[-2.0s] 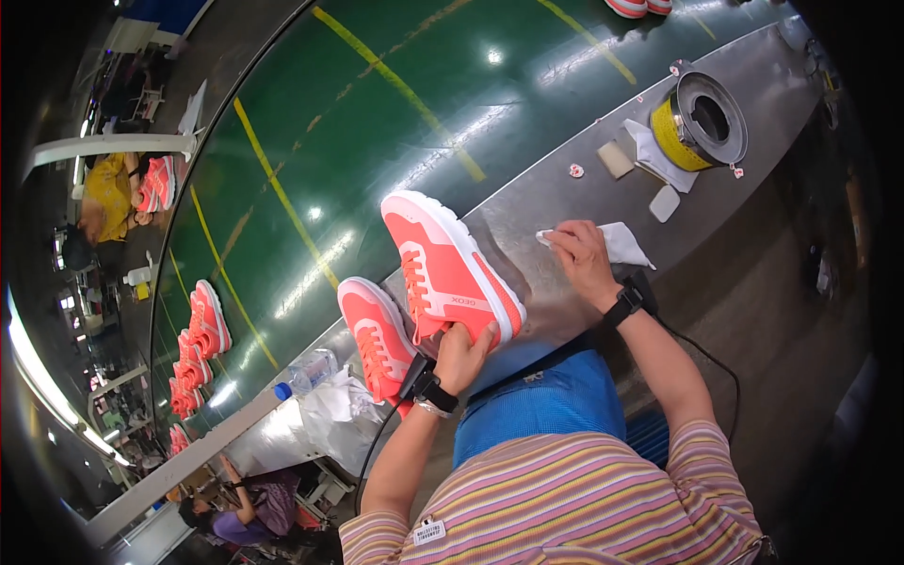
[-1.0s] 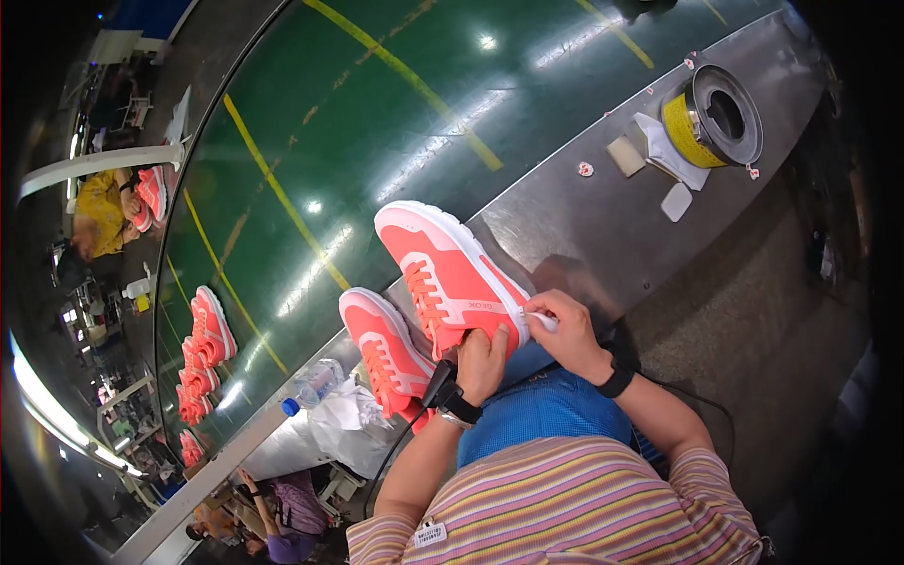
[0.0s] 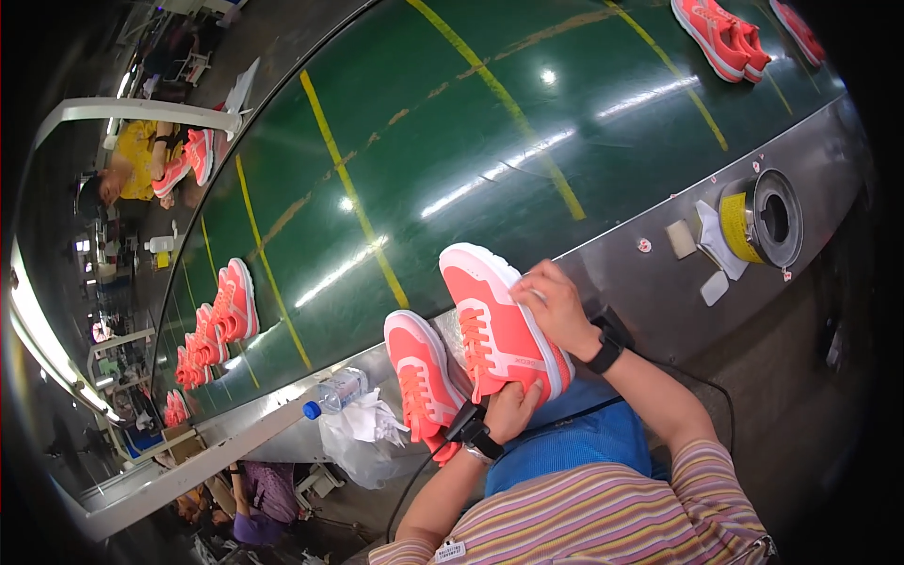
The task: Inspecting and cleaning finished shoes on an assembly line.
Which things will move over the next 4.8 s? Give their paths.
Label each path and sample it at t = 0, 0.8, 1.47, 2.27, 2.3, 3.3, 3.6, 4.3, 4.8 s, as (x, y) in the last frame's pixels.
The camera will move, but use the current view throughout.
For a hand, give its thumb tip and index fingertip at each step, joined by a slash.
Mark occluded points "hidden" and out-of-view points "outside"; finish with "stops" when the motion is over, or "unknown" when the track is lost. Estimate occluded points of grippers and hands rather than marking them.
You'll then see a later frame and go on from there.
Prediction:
coral sneaker with white sole (right foot): (501, 322) (480, 358) (527, 220) (695, 51) stops
coral sneaker with white sole (left foot): (421, 377) (421, 377) (466, 297) (648, 47) stops
coral sneaker with white sole (right foot): (242, 298) (242, 298) (242, 298) (256, 286) (260, 291) (467, 303) (545, 328) (582, 340) (589, 341)
coral sneaker with white sole (left foot): (225, 304) (225, 304) (225, 304) (227, 295) (229, 298) (390, 337) (477, 384) (492, 387) (499, 390)
small white cleaning cloth: (534, 294) (598, 297) (685, 272) stops
left hand: (536, 381)/(527, 400) (510, 436)/(499, 419) (473, 390)/(474, 364) (252, 322)/(249, 318) (254, 325)/(251, 320) (470, 392)/(436, 369) (557, 423)/(541, 397) (492, 405)/(487, 379) (486, 400)/(491, 377)
right hand: (522, 295)/(519, 293) (579, 350)/(568, 326) (544, 333)/(537, 296) (683, 210)/(684, 189) (677, 233)/(680, 215) (700, 287)/(694, 277) (613, 378)/(615, 334) (600, 369)/(592, 344) (609, 370)/(598, 348)

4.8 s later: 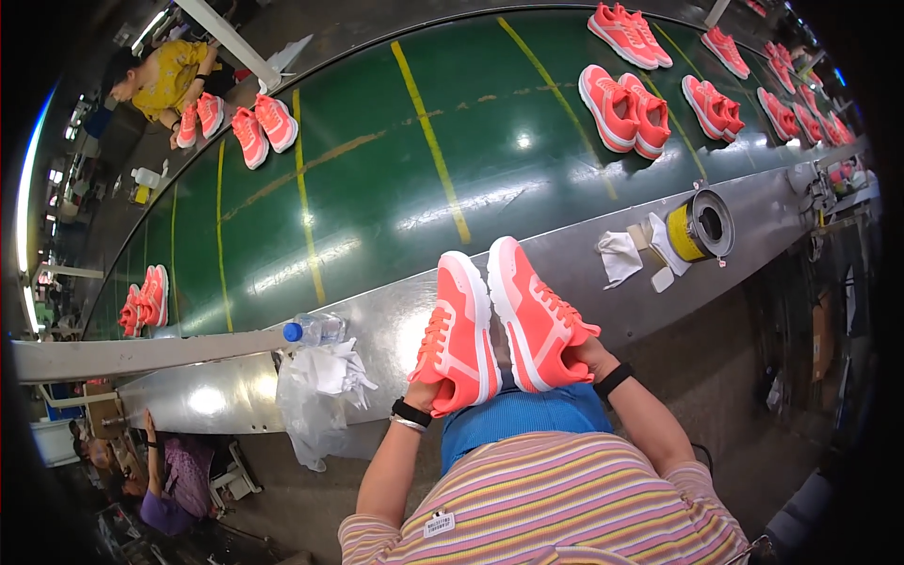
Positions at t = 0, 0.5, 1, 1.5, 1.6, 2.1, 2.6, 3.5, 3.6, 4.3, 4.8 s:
coral sneaker with white sole (right foot): (537, 316) (540, 316) (542, 313) (534, 304) (523, 300) (523, 312) (523, 312) (520, 328) (521, 329) (526, 325) (529, 322)
coral sneaker with white sole (left foot): (460, 335) (456, 332) (444, 333) (443, 324) (447, 317) (454, 324) (448, 320) stops
small white cleaning cloth: (619, 257) (619, 257) (619, 257) (619, 257) (619, 257) (619, 257) (612, 262) (703, 233) (701, 233) (596, 288) (559, 293)
left hand: (443, 353)/(448, 339) (438, 362)/(440, 347) (431, 364)/(429, 339) (437, 359)/(408, 323) (448, 360)/(417, 323) (448, 342)/(415, 317) (464, 340)/(434, 311) (526, 325)/(474, 299) (524, 321)/(479, 297) (529, 324)/(481, 302) (535, 325)/(486, 301)
right hand: (556, 331)/(545, 318) (564, 326)/(550, 314) (563, 325)/(555, 293) (556, 333)/(558, 293) (545, 337)/(539, 296) (590, 286)/(594, 267) (620, 245)/(619, 239) (701, 230)/(703, 225) (700, 232)/(702, 227) (592, 285)/(588, 274) (545, 295)/(548, 292)

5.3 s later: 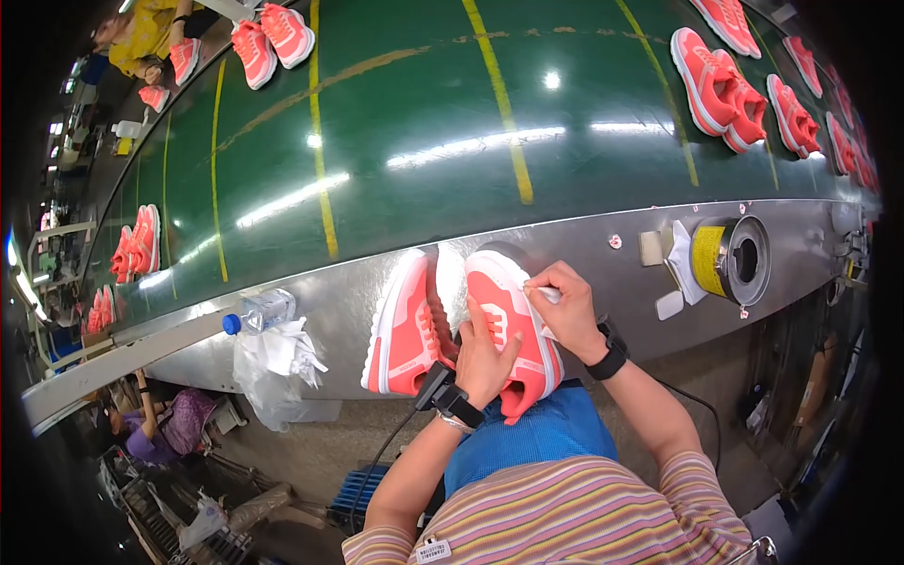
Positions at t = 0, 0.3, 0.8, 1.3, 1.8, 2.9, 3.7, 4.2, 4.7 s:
coral sneaker with white sole (right foot): (513, 329) (514, 332) (514, 331) (514, 331) (510, 323) (493, 326) stops
coral sneaker with white sole (left foot): (403, 323) (403, 323) (403, 323) (403, 323) (403, 323) (402, 365) stops
small white cleaning cloth: (547, 294) (533, 288) (526, 285) (549, 300) (563, 360) (380, 315) (386, 306) (386, 315) (385, 325)
left hand: (518, 337)/(463, 297) (521, 342)/(467, 304) (518, 339)/(464, 299) (520, 340)/(467, 301) (500, 332)/(472, 293) (379, 374)/(393, 363) (384, 381)/(394, 363) (385, 379)/(387, 351) (367, 369)/(381, 348)
right hand: (533, 290)/(534, 287) (522, 291)/(524, 285) (515, 277)/(513, 270) (535, 292)/(535, 290) (557, 336)/(559, 333) (379, 306)/(384, 303) (387, 296)/(390, 294) (373, 316)/(376, 315) (378, 319)/(384, 319)

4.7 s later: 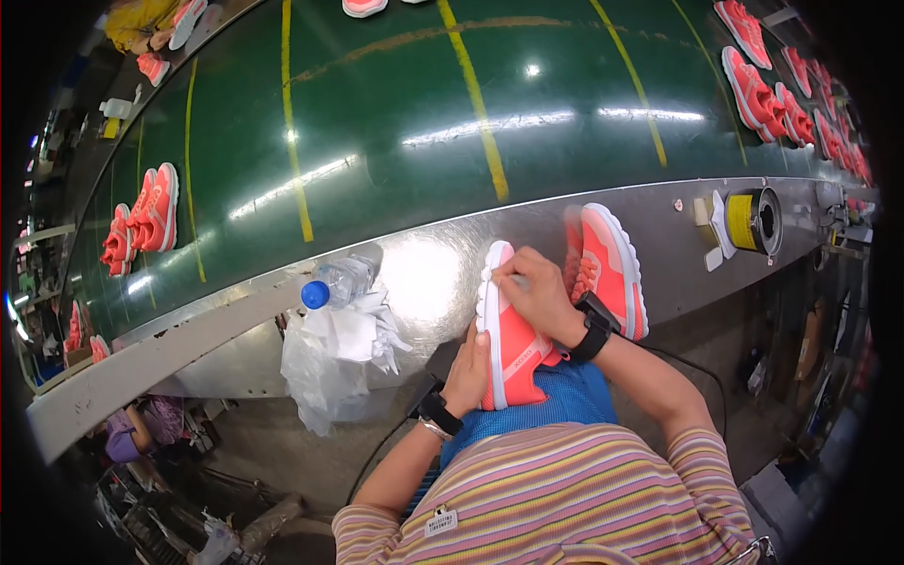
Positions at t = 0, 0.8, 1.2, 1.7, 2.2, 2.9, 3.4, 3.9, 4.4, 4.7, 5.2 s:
coral sneaker with white sole (right foot): (612, 271) (612, 271) (612, 271) (612, 271) (603, 281) (600, 272) (590, 281) (587, 291) (605, 294) (605, 294) (598, 279)
coral sneaker with white sole (left foot): (508, 333) (502, 316) (474, 287) (478, 286) (485, 288) (485, 287) (482, 290) stops
small white cleaning cloth: (517, 278) (534, 318) (616, 306) (648, 242) stops
left hand: (484, 334)/(481, 312) (476, 322)/(482, 316) (441, 294)/(494, 289) (445, 296)/(463, 288) (489, 340)/(458, 294) (474, 327)/(463, 301) (470, 333)/(461, 300) (505, 358)/(467, 309) (610, 351)/(563, 288) (606, 364)/(565, 298) (471, 329)/(464, 298)
right hand: (502, 274)/(506, 274) (514, 377)/(517, 378) (635, 291)/(632, 289) (649, 245)/(654, 228) (608, 311)/(619, 261) (641, 264)/(598, 266) (631, 270)/(590, 273) (631, 278)/(588, 283) (648, 318)/(605, 297) (612, 331)/(590, 302) (614, 311)/(595, 284)

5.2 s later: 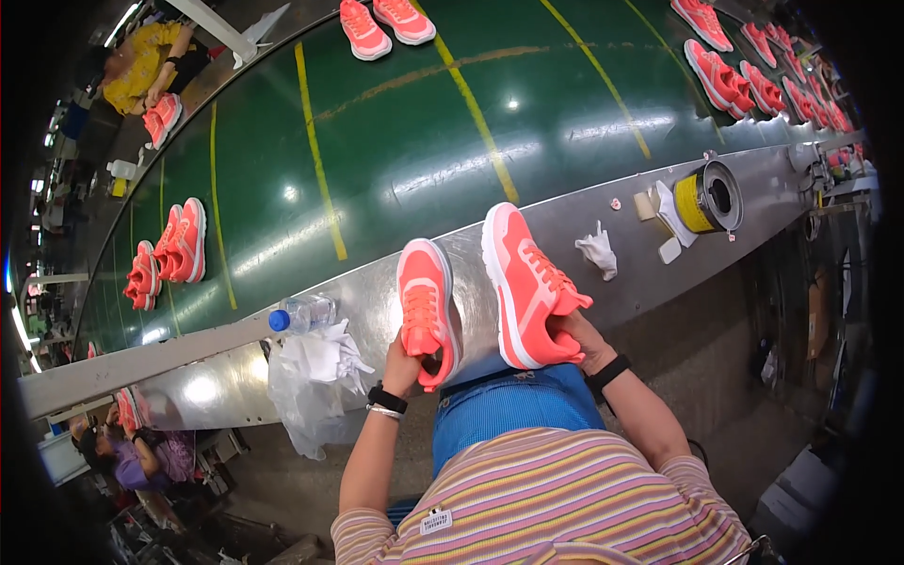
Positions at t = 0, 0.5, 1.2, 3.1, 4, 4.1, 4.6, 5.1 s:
coral sneaker with white sole (left foot): (428, 311) (438, 317) (439, 318) (416, 362) (412, 360) (413, 360) (416, 361) (395, 326)
small white cleaning cloth: (597, 251) (597, 251) (597, 251) (436, 321) (442, 308) (442, 306) (433, 340) (442, 324)
left hand: (426, 350)/(420, 323) (429, 345)/(436, 329) (429, 344)/(429, 325) (414, 374)/(397, 333) (419, 383)/(402, 338) (420, 382)/(401, 338) (418, 381)/(402, 338) (393, 332)/(372, 295)
right hand: (550, 315)/(534, 294) (558, 299)/(536, 290) (552, 312)/(528, 300) (423, 322)/(424, 315) (421, 299)/(426, 295) (412, 293)/(417, 291) (439, 345)/(433, 340) (430, 325)/(427, 321)

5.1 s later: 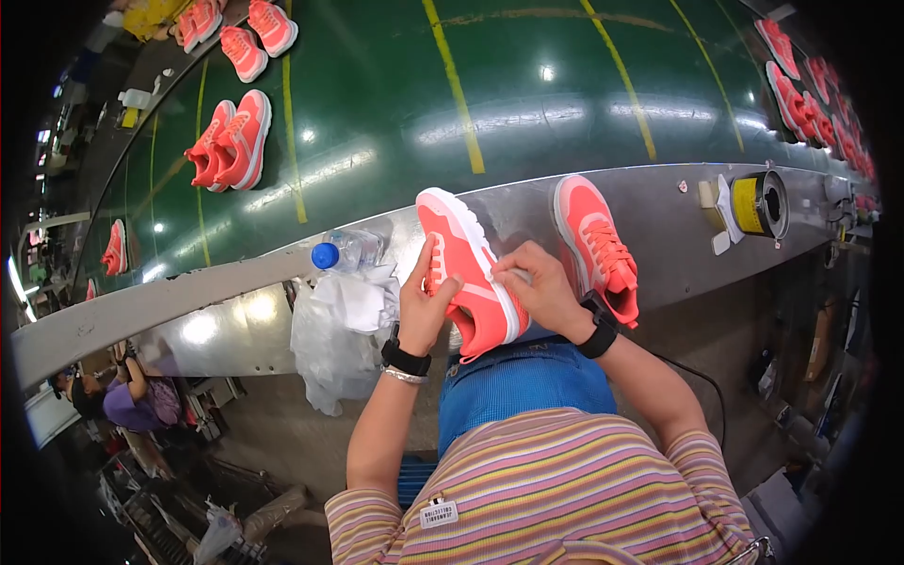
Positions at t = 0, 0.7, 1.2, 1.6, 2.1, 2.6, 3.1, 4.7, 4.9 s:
coral sneaker with white sole (right foot): (595, 247) (595, 247) (630, 235) (636, 263) (619, 291) (618, 291) (617, 289) (573, 233) (571, 243)
coral sneaker with white sole (left foot): (469, 273) (475, 241) stops
small white cleaning cloth: (517, 277) (607, 294) (685, 249) (659, 247) (619, 243) (622, 228) (639, 242) (641, 275) (615, 270)
left hand: (458, 280)/(435, 235) (549, 277)/(526, 223) (606, 238)/(602, 235) (623, 270)/(601, 250) (600, 300)/(577, 288) (594, 298)/(579, 290) (586, 291)/(583, 287) (547, 228)/(577, 219) (539, 257)/(546, 249)
right hand: (503, 277)/(500, 271) (604, 285)/(602, 281) (703, 234)/(696, 224) (651, 249)/(635, 244) (608, 246)/(606, 241) (609, 226)/(610, 227) (616, 291)/(616, 290) (632, 256)/(632, 256) (609, 262)/(609, 260)

